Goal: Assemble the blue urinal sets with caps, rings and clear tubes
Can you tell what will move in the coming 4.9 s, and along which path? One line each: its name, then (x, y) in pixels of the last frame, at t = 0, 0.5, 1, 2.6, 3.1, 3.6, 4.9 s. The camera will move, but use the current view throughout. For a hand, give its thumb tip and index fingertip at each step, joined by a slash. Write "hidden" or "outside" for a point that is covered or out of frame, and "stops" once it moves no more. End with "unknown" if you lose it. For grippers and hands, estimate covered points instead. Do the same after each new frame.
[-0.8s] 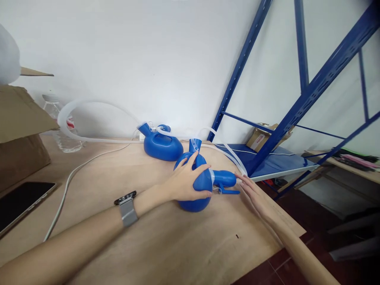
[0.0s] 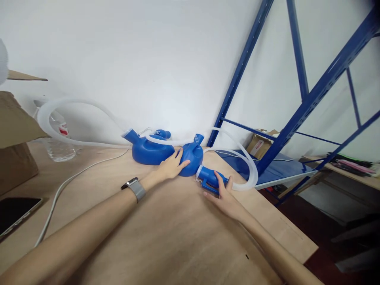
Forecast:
blue receiver cup with handle: (212, 180) (211, 168) (209, 168) (213, 168) stops
clear corrugated tube: (252, 166) (243, 161) stops
blue urinal bottle: (151, 151) (151, 153) (157, 206) (210, 218) (199, 219) (189, 230) (195, 235)
blue receiver cup with handle: (162, 135) (162, 135) (162, 135) hidden hidden hidden (82, 246)
clear corrugated tube: (44, 117) (44, 117) (18, 124) outside hidden hidden outside
left hand: (188, 158)/(183, 150) (157, 162)/(157, 148) (155, 223)/(163, 188) unknown
right hand: (204, 189)/(215, 171) (203, 173)/(214, 161) (202, 164)/(211, 152) (197, 184)/(193, 173) (189, 175)/(184, 173) (178, 176)/(172, 159) (145, 194)/(169, 155)

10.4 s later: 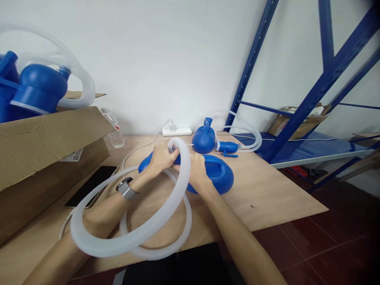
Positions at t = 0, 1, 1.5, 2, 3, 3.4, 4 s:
clear corrugated tube: (113, 246) (112, 232) (108, 229) (104, 226) (46, 141) (95, 238) (95, 238)
left hand: (179, 146)/(175, 151) (175, 162)/(174, 157) unknown

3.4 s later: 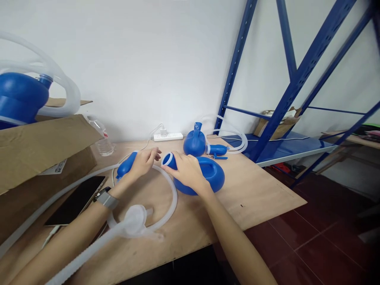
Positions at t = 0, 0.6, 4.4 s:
clear corrugated tube: (80, 260) (80, 260) (45, 210)
left hand: (157, 149)/(161, 155) (172, 161)/(166, 163) (144, 163)/(149, 154)
right hand: (161, 166)/(170, 156) (166, 166)/(172, 156) (157, 158)/(145, 149)

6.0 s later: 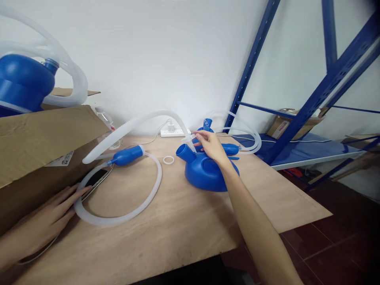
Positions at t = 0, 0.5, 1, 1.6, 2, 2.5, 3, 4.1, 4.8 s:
blue receiver cup with handle: (128, 155) (135, 153) (139, 146) (143, 162) (149, 170) (155, 180) (156, 178) (152, 177) (135, 163)
clear corrugated tube: (104, 146) (118, 180) (121, 179) (108, 219) (111, 228) (112, 231) (112, 225) (112, 228) (105, 229)
clear round cap: (143, 150) (141, 143) (144, 136) (153, 148) (165, 166) (170, 179) (171, 178) (167, 176) hidden
white cup rim ring: hidden hidden hidden (151, 149) (164, 165) (169, 179) (169, 178) (165, 176) (146, 156)
left hand: (76, 206)/(88, 185) (132, 162)/(136, 157) (144, 153)/(138, 137) (141, 175)/(143, 152) (145, 180)/(151, 161) (150, 185)/(155, 168) (145, 181)/(155, 170) (151, 182)/(153, 165) (137, 169)/(132, 152)
right hand: (196, 134)/(192, 133) (192, 144)/(187, 142) (189, 138)/(183, 135) (149, 145)/(149, 141) (156, 154)/(155, 151) (152, 157)/(154, 156) (152, 154)/(154, 161) (178, 143)/(170, 149) (151, 161)/(148, 157)

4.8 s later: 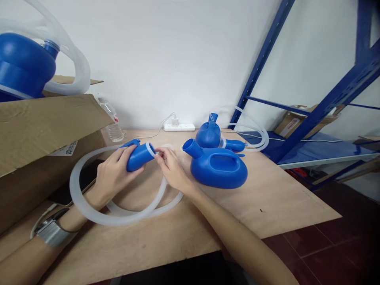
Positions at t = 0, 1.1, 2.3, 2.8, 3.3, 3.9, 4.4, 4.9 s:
blue receiver cup with handle: (139, 156) (145, 164) (135, 153) (150, 160) (147, 164) (137, 157) (128, 158) (128, 158)
clear corrugated tube: (110, 220) (102, 227) (100, 224) (93, 243) (98, 243) (98, 231) (101, 240) (67, 220)
white cup rim ring: (151, 150) (164, 162) (159, 154) (163, 150) (156, 153) (164, 156) hidden hidden
left hand: (142, 162)/(137, 145) (147, 171)/(144, 151) (137, 159)/(127, 145) (148, 174)/(146, 145) (149, 172)/(148, 148) (137, 164)/(138, 145) (147, 181)/(156, 178) (126, 152)/(162, 179)
right hand: (156, 154)/(153, 151) (160, 150)/(166, 169) (155, 162)/(157, 167) (163, 154)/(162, 142) (150, 164)/(149, 139) (159, 155)/(163, 138) (174, 154)/(176, 153) (175, 168)/(170, 167)

